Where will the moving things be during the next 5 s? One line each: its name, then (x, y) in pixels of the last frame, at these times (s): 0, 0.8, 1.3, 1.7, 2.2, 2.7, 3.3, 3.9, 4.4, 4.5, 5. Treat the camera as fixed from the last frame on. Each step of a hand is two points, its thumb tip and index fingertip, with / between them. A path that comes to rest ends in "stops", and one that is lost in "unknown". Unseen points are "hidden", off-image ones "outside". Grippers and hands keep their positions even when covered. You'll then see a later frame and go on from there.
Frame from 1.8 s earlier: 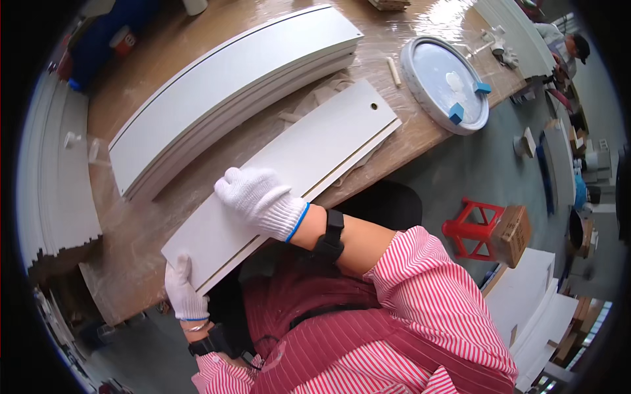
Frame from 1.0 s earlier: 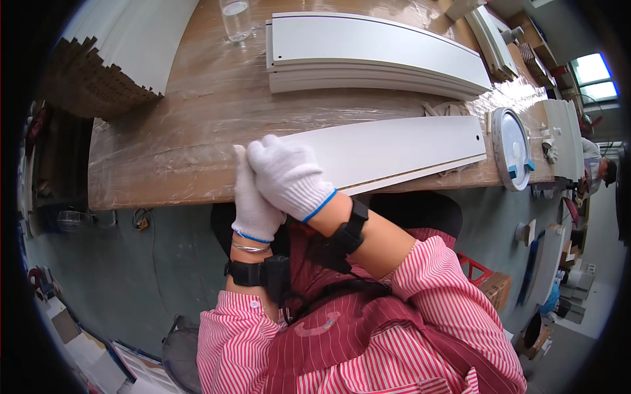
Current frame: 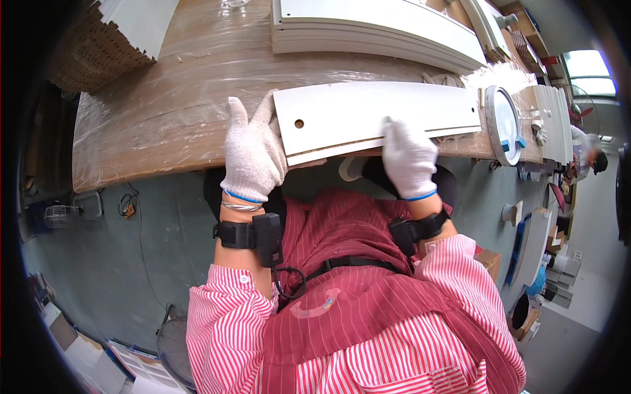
white grooved wooden panel: (380, 116) (381, 116) (374, 112) (385, 114) (393, 116) (382, 111) (337, 111) (330, 112) (341, 118) (347, 119) (357, 123)
blue applicator block: (505, 145) (505, 145) (505, 145) (505, 145) (505, 145) (505, 145) (505, 145) (511, 135) (517, 132) (520, 128) (487, 86)
thin metal scraper blade: (386, 121) (433, 115) (484, 130) (488, 143) (488, 143) (488, 143) (488, 143) (488, 143) (488, 143) (488, 143) hidden
left hand: (227, 100)/(294, 91) (280, 126)/(267, 98) (248, 110)/(252, 105) (233, 98)/(281, 100) (238, 94)/(296, 95) (268, 129)/(264, 108) (223, 120)/(227, 118) (217, 119)/(223, 124) (227, 128)/(224, 120) (238, 131)/(229, 118) (244, 137)/(230, 125)
right hand: (389, 127)/(391, 126) (426, 122)/(427, 121) (482, 130)/(486, 126) (382, 100)/(408, 72) (346, 211)/(368, 203) (362, 126)/(375, 94) (492, 145)/(507, 137) (506, 134)/(515, 131) (511, 133)/(517, 127) (511, 126)/(518, 121) (477, 89)/(484, 75)

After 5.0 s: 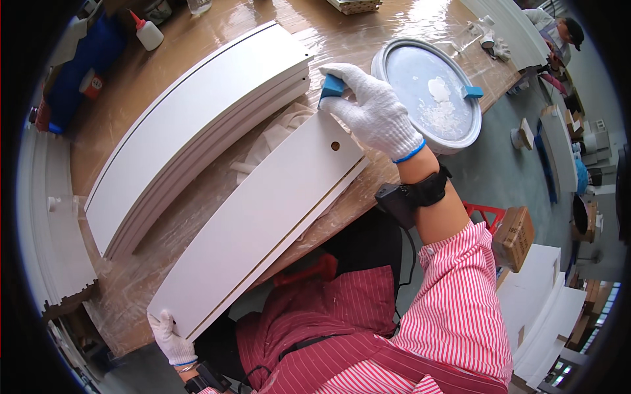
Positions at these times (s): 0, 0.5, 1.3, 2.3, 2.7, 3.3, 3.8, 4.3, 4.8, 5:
white grooved wooden panel: (256, 217) (256, 218) (254, 219) (247, 229) (200, 289) (185, 334) (187, 333) (211, 295) (247, 245) (248, 242)
blue applicator block: (332, 88) (359, 80) (396, 155) (416, 152) (227, 326) (124, 352) (121, 344) (192, 222) (370, 67) (367, 152)
left hand: (162, 313)/(156, 300) (162, 310)/(155, 296) (160, 303)/(156, 290) (149, 303)/(159, 285) (132, 333)/(155, 295) (171, 348)/(154, 306) (176, 349)/(157, 305) (172, 344)/(162, 306) (174, 337)/(164, 303) (172, 337)/(154, 303)
right hand: (328, 101)/(327, 68) (351, 90)/(357, 65) (384, 156)/(404, 136) (418, 144)/(430, 123) (262, 309)/(239, 261) (143, 336)/(110, 315) (137, 329)/(107, 312) (211, 215)/(198, 181) (362, 73)/(372, 56) (374, 149)/(367, 135)

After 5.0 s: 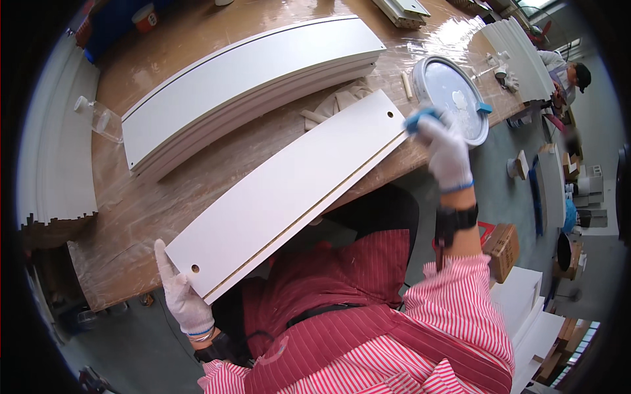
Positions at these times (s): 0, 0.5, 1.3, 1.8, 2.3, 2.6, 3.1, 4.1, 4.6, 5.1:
white grooved wooden panel: (294, 187) (301, 195) (284, 164) (279, 161) (291, 168) (295, 170) (299, 171) (296, 181) (295, 181) (299, 176)
blue applicator block: (421, 120) (329, 231) (364, 215) (334, 156) (425, 89) (401, 72) (399, 71) (377, 87) (374, 91) (402, 82)
left hand: (185, 278)/(168, 241) (212, 281)/(174, 261) (172, 249)/(186, 234) (184, 252)/(184, 236) (188, 259)/(182, 241) stops
right hand: (422, 123)/(416, 114) (342, 232)/(321, 208) (376, 216)/(354, 186) (348, 149)/(335, 143) (425, 89)/(430, 80) (393, 76)/(403, 60) (390, 77)/(400, 60) (377, 95)/(375, 73) (377, 97)/(373, 74) (421, 73)/(409, 75)

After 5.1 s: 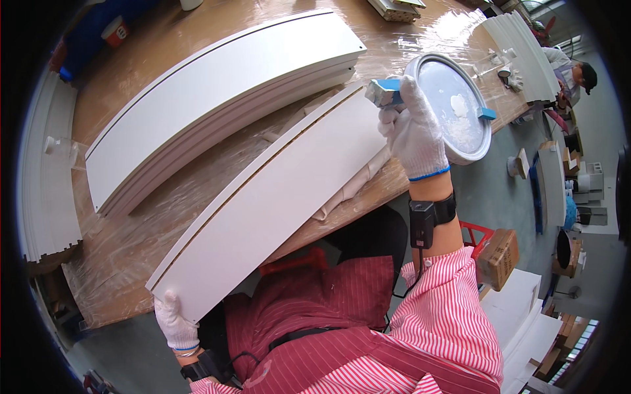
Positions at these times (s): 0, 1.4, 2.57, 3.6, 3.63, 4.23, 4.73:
blue applicator block: (386, 92) (361, 90) (372, 90) (354, 102) (355, 100) (352, 96) (340, 106)
right hand: (410, 81)/(396, 81) (362, 96)/(360, 68) (370, 100)/(366, 77) (366, 97)/(342, 92) (367, 97)/(343, 92) (358, 100)/(344, 86) (352, 106)/(334, 91)

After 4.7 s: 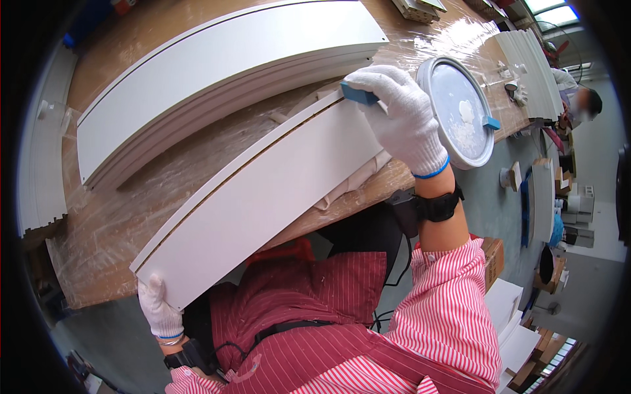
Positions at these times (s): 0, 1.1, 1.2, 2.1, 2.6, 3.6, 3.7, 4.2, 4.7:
blue applicator block: (359, 94) (353, 103) (347, 110) (338, 106) (334, 104) (361, 95) (375, 88) (342, 103) (433, 107)
right hand: (370, 96)/(356, 78) (361, 105)/(345, 91) (359, 107)/(339, 92) (341, 113)/(312, 109) (342, 103)/(326, 89) (369, 101)/(358, 82) (381, 95)/(374, 72) (347, 111)/(341, 79) (428, 117)/(444, 94)

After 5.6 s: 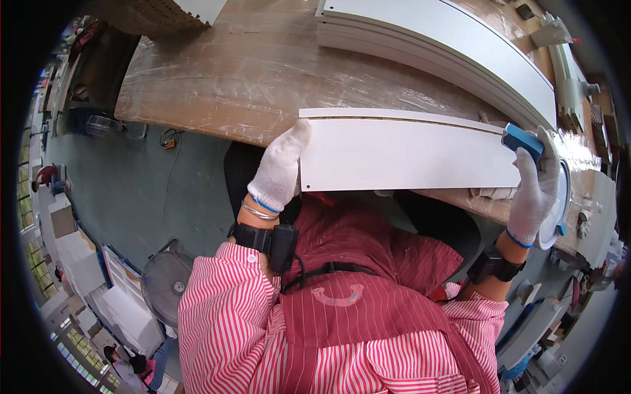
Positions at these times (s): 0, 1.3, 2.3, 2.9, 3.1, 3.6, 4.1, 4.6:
white grooved wooden panel: (414, 153) (434, 154) (418, 189) (435, 173) (415, 150) (343, 133) (312, 159) (330, 161)
blue applicator block: (523, 143) (551, 208) (170, 226) (533, 174) (563, 184) (550, 218) (555, 220) (555, 220)
beige cloth rag: (493, 193) (493, 193) (493, 193) (493, 193) (493, 193) (493, 193) (510, 162) (310, 131)
left hand: (306, 123)/(330, 123) (323, 154)/(323, 120) (385, 203)/(384, 120) (362, 181)/(375, 128) (271, 162)/(279, 117) (171, 187)/(176, 146) (157, 195)/(162, 162) (176, 189)/(182, 158)
right hand: (522, 153)/(537, 132) (547, 211)/(558, 206) (372, 157)/(345, 99) (481, 152)/(527, 113) (535, 178)/(564, 168) (539, 207)/(551, 205) (516, 167)/(524, 157) (338, 161)/(333, 137)

